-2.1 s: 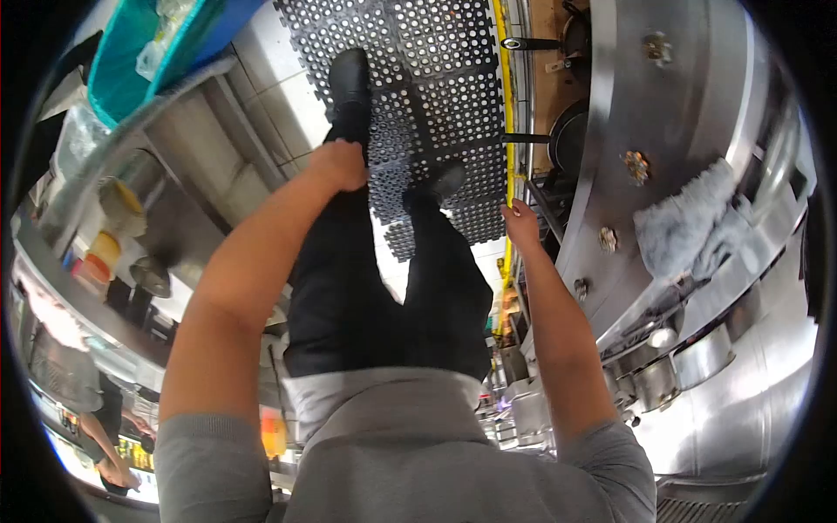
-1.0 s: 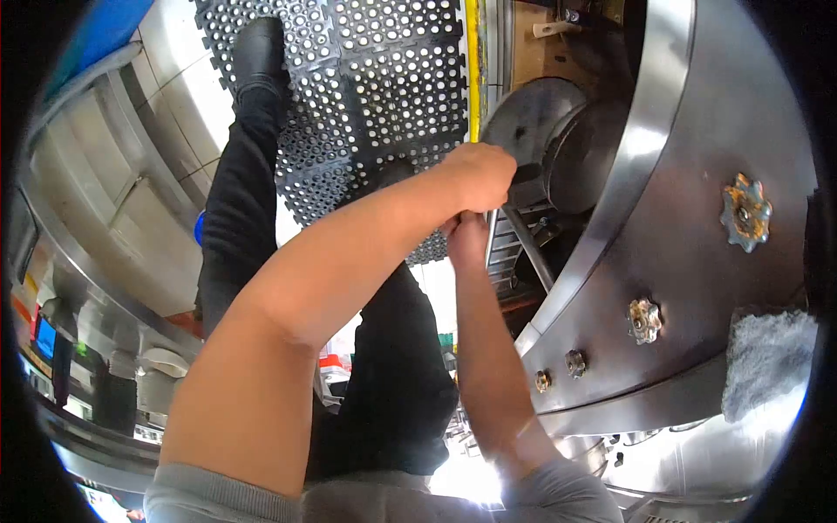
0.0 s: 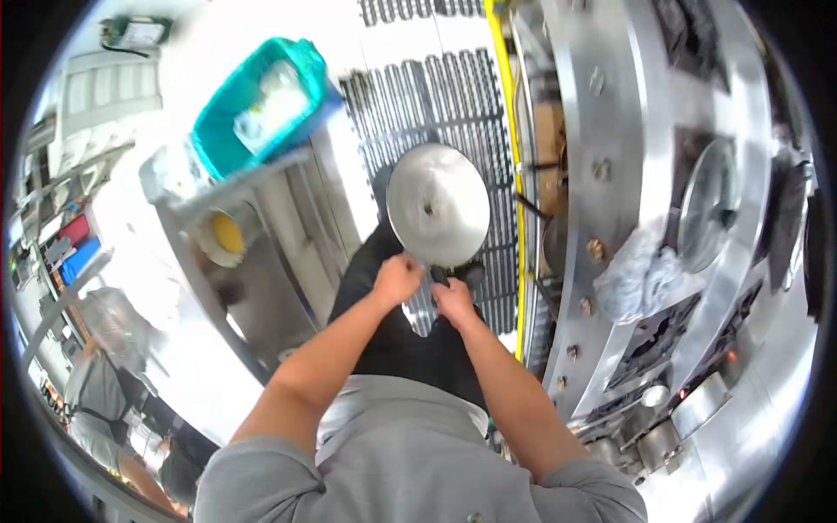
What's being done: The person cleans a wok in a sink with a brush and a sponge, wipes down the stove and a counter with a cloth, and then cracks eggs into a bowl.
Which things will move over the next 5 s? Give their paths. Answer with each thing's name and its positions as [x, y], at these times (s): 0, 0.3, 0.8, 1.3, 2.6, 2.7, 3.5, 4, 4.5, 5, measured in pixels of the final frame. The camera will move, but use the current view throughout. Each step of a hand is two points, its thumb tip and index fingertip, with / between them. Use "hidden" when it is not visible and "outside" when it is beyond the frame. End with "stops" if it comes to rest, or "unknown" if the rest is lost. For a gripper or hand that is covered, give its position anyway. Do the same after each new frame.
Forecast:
silver wok with black handle: [437, 205] [387, 71] hidden hidden hidden hidden hidden hidden hidden hidden
left hand: [422, 266]/[413, 269] [434, 193]/[437, 197] outside unknown
right hand: [435, 286]/[435, 293] [397, 230]/[409, 221] unknown

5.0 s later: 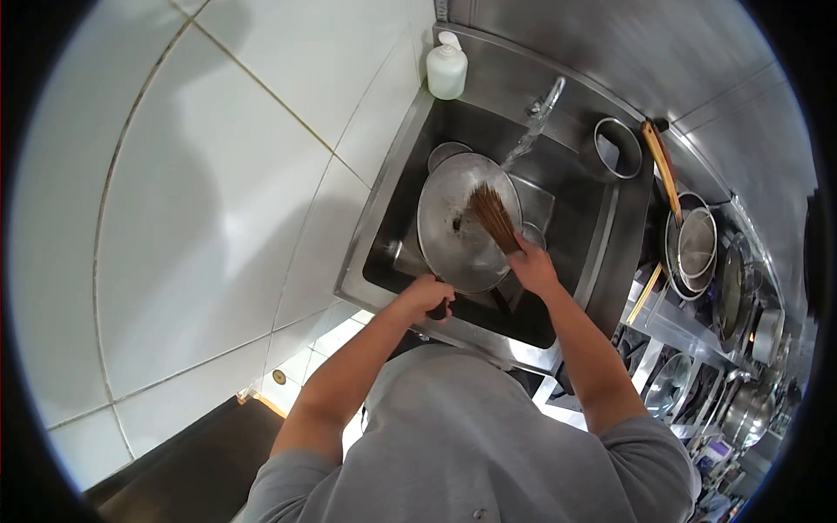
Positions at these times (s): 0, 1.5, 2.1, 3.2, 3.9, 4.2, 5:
silver wok with black handle: [467, 222] [438, 195] [427, 217] [483, 251] [486, 227] [449, 213] [458, 199]
bamboo wok brush: [497, 220] [536, 260] stops
blue-green sponge: [608, 152] [608, 146] [548, 155] [440, 211] [431, 231] [546, 205] [614, 147]
left hand: [452, 295]/[451, 294] [432, 294]/[423, 284] [417, 313]/[414, 307] [450, 331]/[445, 330] [455, 299]/[449, 304] [421, 277]/[415, 278] [444, 277]/[439, 280]
right hand: [513, 258]/[517, 231] [609, 145]/[619, 149] [561, 172]/[563, 142] [450, 226]/[456, 198] [447, 246]/[442, 224] [559, 217]/[556, 197] [517, 132]/[513, 132]

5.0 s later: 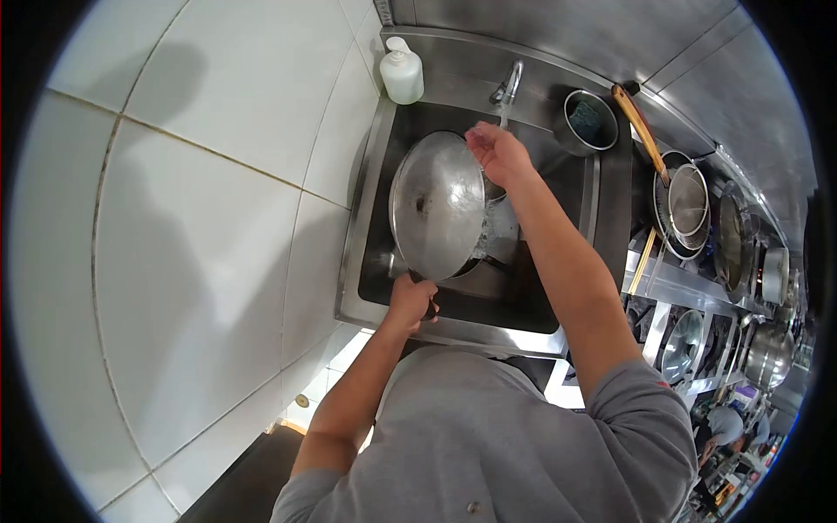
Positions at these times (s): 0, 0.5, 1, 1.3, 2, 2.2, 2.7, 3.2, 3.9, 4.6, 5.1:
silver wok with black handle: [435, 205] [478, 231] [459, 216] [462, 206] [438, 222] [428, 228] [452, 214] [498, 209] [436, 229] [444, 227] [460, 213]
bamboo wok brush: [528, 245] [528, 245] [528, 245] [528, 245] [528, 245] [528, 245] [524, 230] [586, 187] [435, 110] [506, 58] [506, 58]
left hand: [435, 285]/[432, 289] [450, 315]/[450, 315] [446, 298]/[444, 300] [447, 283]/[445, 288] [418, 293]/[415, 290] [409, 297]/[404, 292] [433, 282]/[430, 279] [454, 277]/[456, 277] [413, 290]/[410, 292] [421, 288]/[418, 290] [444, 288]/[442, 291]
right hand: [483, 125]/[479, 125] [486, 159]/[482, 162] [488, 192]/[482, 195] [430, 224]/[418, 227] [490, 236]/[491, 229] [519, 245]/[531, 240] [519, 243]/[534, 236] [573, 195]/[592, 160] [457, 86]/[440, 91] [496, 83]/[487, 77] [487, 167]/[474, 166]

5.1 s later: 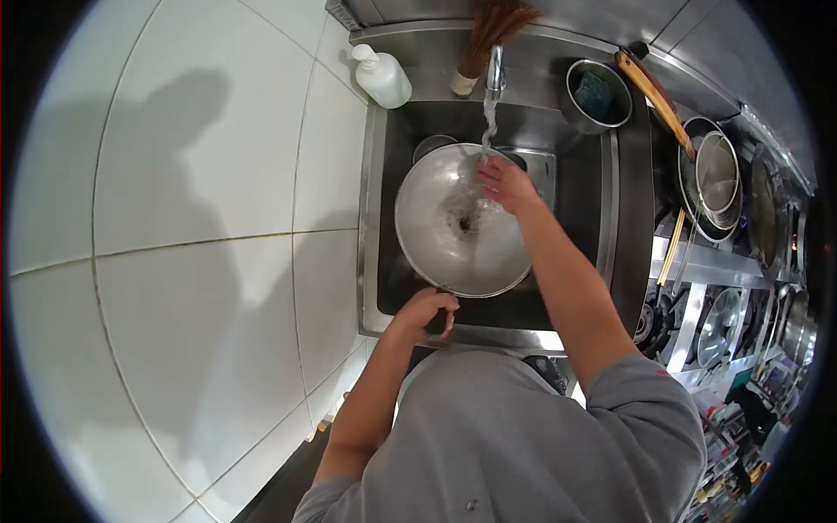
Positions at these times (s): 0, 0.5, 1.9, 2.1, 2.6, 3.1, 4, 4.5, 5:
silver wok with black handle: [464, 221] [452, 229] [439, 239] [428, 268] [632, 396] [654, 369] [644, 332] [671, 347] [671, 347]
gray cloth: hidden hidden [717, 378] [717, 378] [717, 378] [717, 378] [740, 356] [749, 290] [768, 298]
left hand: [455, 302]/[453, 305] [429, 303]/[428, 302] [414, 364]/[406, 351] [424, 387]/[423, 381] [558, 503]/[570, 499] [620, 446]/[624, 444] [639, 402]/[636, 404] [703, 388]/[699, 386] [733, 347]/[740, 330]
right hand: [492, 161]/[479, 162] [509, 200]/[512, 204] [556, 436]/[556, 433] [539, 466]/[538, 464] [564, 470]/[571, 468] [626, 448]/[632, 439] [742, 365]/[748, 356] [749, 291]/[748, 286] [774, 307]/[772, 303]

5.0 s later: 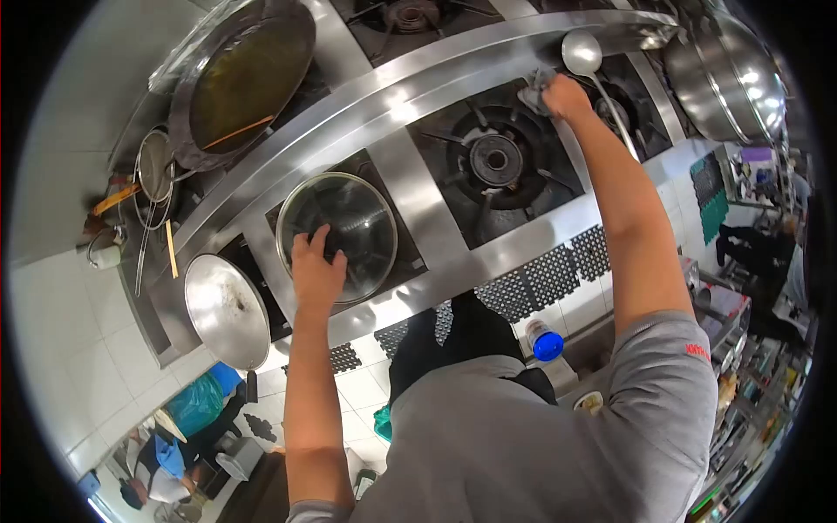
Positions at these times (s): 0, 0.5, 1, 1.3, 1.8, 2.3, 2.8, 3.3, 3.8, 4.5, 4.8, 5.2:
silver wok with black handle: [228, 311] [228, 311] [228, 311] [228, 311] [228, 311] [228, 311] [228, 311] [226, 316] [251, 302] [331, 248] stops
gray cloth: [539, 92] [459, 274] [550, 229] [595, 206] [543, 209] [606, 249] [442, 278] [445, 252] [456, 258] stops
round glass lid: [336, 237] [329, 261] [373, 248] [482, 178] [491, 159] [502, 165] [505, 157] stops
left hand: [336, 257]/[326, 227] [316, 283]/[303, 265] [361, 268]/[347, 245] [493, 195]/[485, 166] [503, 168]/[494, 139] [521, 180]/[518, 153] [446, 230]/[437, 205] [237, 385]/[254, 388] [286, 393]/[285, 397] [334, 337]/[347, 352] [354, 358]/[378, 372] unknown
right hand: [552, 93]/[551, 90] [470, 291]/[459, 275] [430, 247]/[420, 233] [603, 222]/[603, 203] [557, 215]/[551, 196] [623, 250]/[616, 228] [461, 305]/[445, 293] [462, 293]/[441, 274] [501, 374]/[509, 361] [652, 463]/[666, 454] [698, 515]/[700, 521] unknown

